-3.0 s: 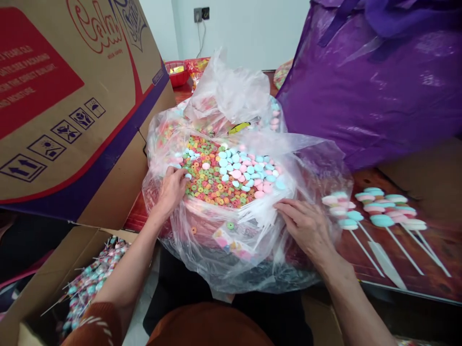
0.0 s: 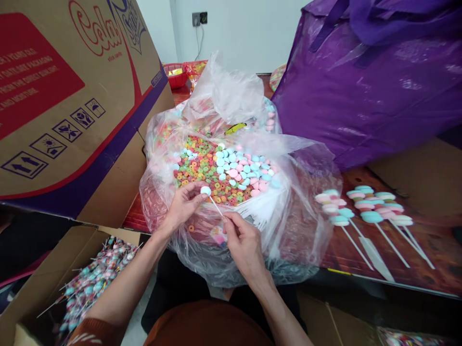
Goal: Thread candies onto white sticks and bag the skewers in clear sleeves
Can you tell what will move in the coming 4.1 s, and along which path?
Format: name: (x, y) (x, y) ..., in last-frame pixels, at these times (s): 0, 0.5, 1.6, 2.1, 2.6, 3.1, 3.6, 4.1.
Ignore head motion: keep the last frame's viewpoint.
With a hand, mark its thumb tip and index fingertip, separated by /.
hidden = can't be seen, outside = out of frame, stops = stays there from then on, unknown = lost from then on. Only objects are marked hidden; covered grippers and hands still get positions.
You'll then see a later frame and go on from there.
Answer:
white stick: (219, 210) (214, 216) (222, 220) (220, 221) (216, 220) (225, 220) stops
pale blue marshmallow: (206, 190) (202, 201) (217, 220) (216, 220) (211, 223) (223, 224) (221, 224) (216, 222)
small ring candy: hidden hidden hidden hidden (199, 198) (211, 201) (214, 206) (217, 212)
left hand: (211, 196)/(208, 187) (204, 203)/(206, 197) (188, 195)/(193, 193) (192, 189)/(199, 188) (200, 195)/(198, 189) (210, 201)/(208, 195) (212, 204)/(217, 201) (206, 198)/(202, 192)
right hand: (225, 218)/(218, 222) (219, 221)/(208, 222) (223, 223)/(221, 231) (221, 223)/(220, 232) (218, 222)/(214, 229) (228, 225)/(223, 231) (226, 227)/(221, 233) (224, 225)/(219, 230)

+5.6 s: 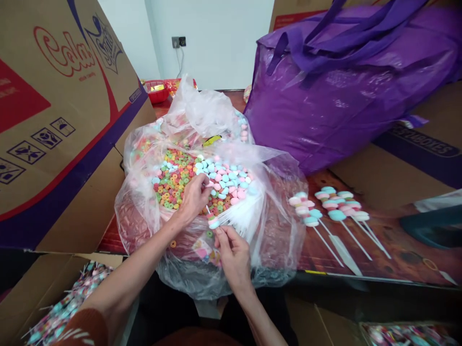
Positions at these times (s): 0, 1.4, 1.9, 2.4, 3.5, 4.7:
white stick: (214, 226) (216, 225) (215, 227) (208, 229) (203, 233) (217, 230)
pale blue marshmallow: (214, 223) (215, 222) (214, 223) (205, 225) (200, 228) (215, 225)
small ring candy: (212, 217) (213, 216) (212, 217) (203, 220) (198, 223) (213, 220)
pink marshmallow: hidden hidden hidden (195, 204) (195, 214) (211, 214)
left hand: (209, 187)/(211, 186) (194, 196)/(200, 195) (192, 199)/(200, 201) (198, 210)/(197, 200) (192, 219)/(200, 212) (191, 207)/(196, 204)
right hand: (219, 229)/(216, 243) (218, 230)/(217, 240) (217, 229)/(214, 238) (210, 234)/(204, 236) (202, 236)/(204, 248) (219, 234)/(214, 238)

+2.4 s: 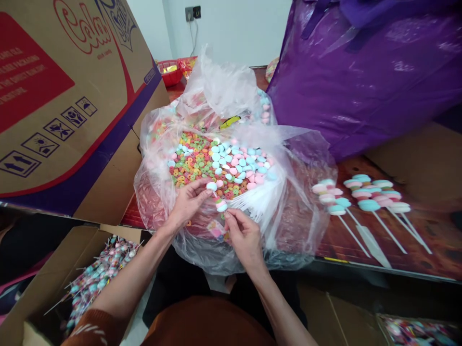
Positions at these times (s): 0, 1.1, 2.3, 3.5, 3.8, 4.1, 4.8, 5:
white stick: (224, 210) (219, 213) (233, 212) (221, 214) (230, 213) (241, 211) stops
pale blue marshmallow: (222, 207) (216, 209) (231, 207) (218, 210) (228, 208) (240, 207) stops
small ring candy: (219, 202) (214, 204) (229, 202) (216, 205) (226, 203) (239, 201) (235, 201) (235, 201)
pink marshmallow: (212, 185) (211, 196) (227, 196) (214, 200) (224, 198) (237, 196) (233, 195) (232, 195)
orange ring candy: hidden hidden hidden (209, 191) (221, 192) (236, 190) (232, 189) (230, 189)
left hand: (215, 191)/(214, 182) (208, 200)/(216, 194) (207, 190)/(212, 187) (215, 193)/(210, 185) (219, 185)/(216, 184) (220, 183)/(222, 183) (213, 164)/(219, 161) (210, 169)/(212, 169)
right hand: (226, 215)/(220, 217) (219, 216)/(220, 228) (235, 215)/(230, 219) (223, 216)/(219, 225) (232, 213)/(229, 225) (243, 212)/(241, 225) (239, 213)/(236, 224) (239, 213)/(236, 223)

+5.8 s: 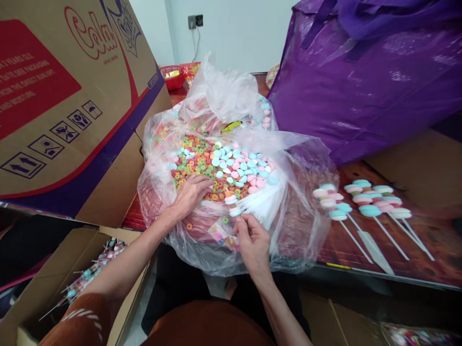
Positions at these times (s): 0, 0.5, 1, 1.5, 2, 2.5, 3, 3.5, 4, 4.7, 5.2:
white stick: (237, 215) (235, 216) (234, 217) (230, 217) (229, 218) (226, 217) (219, 212) (233, 220) (368, 229) (378, 241) (378, 241)
pale blue marshmallow: (235, 211) (233, 211) (232, 213) (228, 212) (226, 213) (224, 212) (217, 206) (228, 213) (360, 213) stops
small ring candy: (232, 206) (231, 205) (229, 207) (224, 206) (223, 208) (220, 208) hidden hidden hidden hidden hidden
pink marshmallow: (230, 200) (229, 199) (227, 201) (222, 201) (220, 202) (219, 202) (216, 199) (222, 202) (354, 202) stops
orange ring candy: (228, 194) (226, 194) (224, 195) (218, 196) (216, 196) (216, 197) hidden hidden hidden hidden hidden
pale blue marshmallow: hidden hidden hidden (211, 186) (212, 189) (214, 193) (216, 194) (218, 195) (349, 193) (345, 193) (345, 193)
left hand: (211, 188)/(215, 187) (203, 188)/(217, 186) (204, 188)/(216, 188) (211, 190)/(213, 181) (210, 192)/(214, 184) (211, 196)/(218, 189) (211, 197)/(220, 191) (216, 194)/(215, 190) (183, 183)/(185, 178) (192, 175)/(196, 174) (217, 165)/(221, 163)
right hand: (238, 217)/(234, 225) (236, 219)/(232, 221) (234, 220)/(230, 222) (232, 219)/(227, 223) (230, 219)/(227, 227) (226, 218)/(226, 228) (218, 209)/(218, 221) (239, 223)/(227, 226) (350, 212)/(334, 202) (258, 211)/(242, 206) (268, 210)/(271, 208)

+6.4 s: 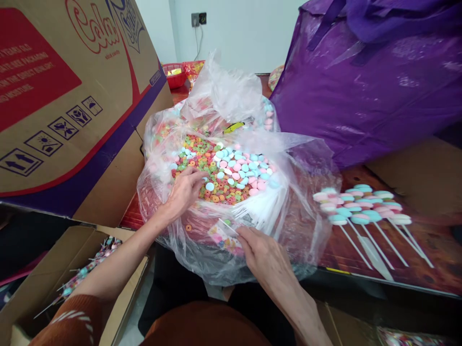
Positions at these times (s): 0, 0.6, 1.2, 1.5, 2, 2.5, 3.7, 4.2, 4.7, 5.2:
white stick: (232, 229) (232, 226) (226, 214) (224, 214) (215, 216) (229, 222) (228, 221) (224, 219) (220, 220) (254, 215)
pale blue marshmallow: (210, 185) (212, 184) (213, 192) (213, 196) (212, 208) (226, 216) (224, 215) (220, 213) (215, 212) (253, 210)
orange ring candy: hidden hidden hidden hidden hidden hidden hidden (212, 201) (209, 202) (251, 203)
left hand: (200, 181)/(209, 179) (208, 189)/(214, 186) (216, 192)/(216, 187) (213, 196)/(215, 191) (208, 212)/(216, 203) (205, 192)/(211, 194) (214, 199)/(221, 197) (218, 200)/(213, 201) (215, 202)/(205, 194) (239, 191)/(243, 191)
right hand: (244, 237)/(235, 237) (240, 233)/(231, 234) (231, 222)/(222, 222) (229, 219)/(218, 215) (217, 217)/(211, 224) (232, 224)/(228, 231) (230, 225)/(224, 228) (227, 224)/(221, 227) (224, 227)/(214, 222) (255, 219)/(250, 230)

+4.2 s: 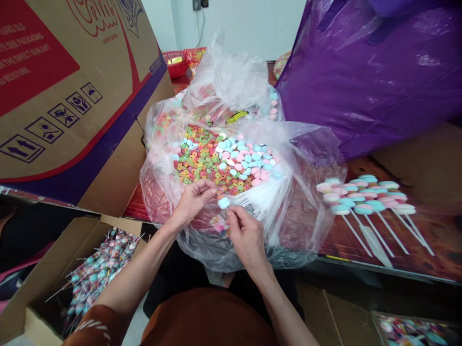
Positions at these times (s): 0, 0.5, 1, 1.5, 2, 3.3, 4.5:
white stick: (227, 209) (223, 210) (258, 205) (257, 210) (254, 209) (238, 211) (223, 210)
pale blue marshmallow: (224, 203) (218, 202) (257, 200) (256, 204) (252, 203) (234, 206) (219, 204)
orange ring candy: (215, 190) (213, 192) (254, 192) (254, 196) (249, 195) (230, 199) (216, 198)
pale blue marshmallow: hidden hidden hidden hidden (216, 177) (213, 185) (214, 191)
left hand: (222, 189)/(216, 191) (218, 191)/(209, 184) (243, 181)/(246, 181) (242, 174)/(246, 170) (214, 180)/(214, 179) (210, 188)/(216, 186) (208, 194)/(217, 185)
right hand: (230, 213)/(224, 216) (228, 216)/(218, 212) (259, 209)/(254, 219) (259, 212)/(252, 221) (255, 213)/(250, 220) (241, 215)/(235, 220) (225, 210)/(223, 222)

